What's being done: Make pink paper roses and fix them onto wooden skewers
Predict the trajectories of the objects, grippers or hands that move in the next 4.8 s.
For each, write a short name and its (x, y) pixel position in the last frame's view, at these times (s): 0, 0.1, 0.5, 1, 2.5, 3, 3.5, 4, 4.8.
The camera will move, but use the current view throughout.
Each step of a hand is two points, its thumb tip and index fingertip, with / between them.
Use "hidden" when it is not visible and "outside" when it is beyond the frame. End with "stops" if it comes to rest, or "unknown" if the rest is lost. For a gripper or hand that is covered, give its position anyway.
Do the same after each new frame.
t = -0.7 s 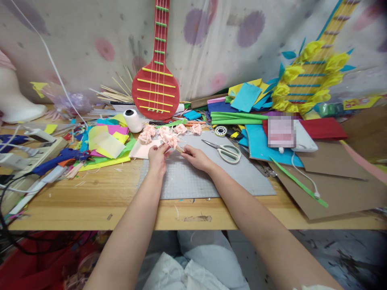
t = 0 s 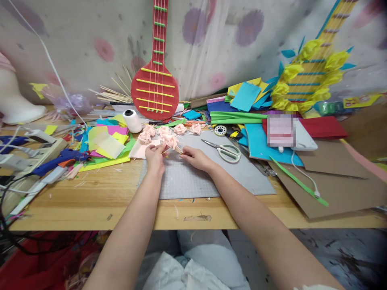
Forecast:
pink paper rose: (170, 141) (170, 141) (169, 141) (158, 143) (188, 145) (187, 144) (187, 145) (184, 144) (180, 140)
wooden skewer: (178, 151) (178, 150) (179, 150) (186, 141) (189, 141) (188, 141) (184, 140) (184, 147) (182, 148)
left hand: (165, 143)/(154, 145) (165, 142)/(155, 144) (165, 143)/(155, 143) (156, 143)/(150, 143) (180, 152)/(174, 142) (180, 152)/(174, 142) (185, 151)/(175, 142) (182, 150)/(173, 144) (174, 149)/(168, 138)
right hand: (181, 157)/(184, 158) (181, 157)/(183, 158) (180, 157)/(182, 155) (194, 148)/(192, 147) (189, 147)/(190, 150) (189, 148)/(190, 150) (188, 150)/(188, 151) (186, 151)/(186, 151) (184, 148)/(188, 151)

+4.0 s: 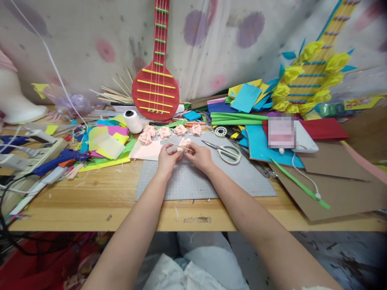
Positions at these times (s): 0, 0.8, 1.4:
left hand: (183, 151)/(174, 145) (174, 150)/(168, 138) (179, 150)/(171, 145)

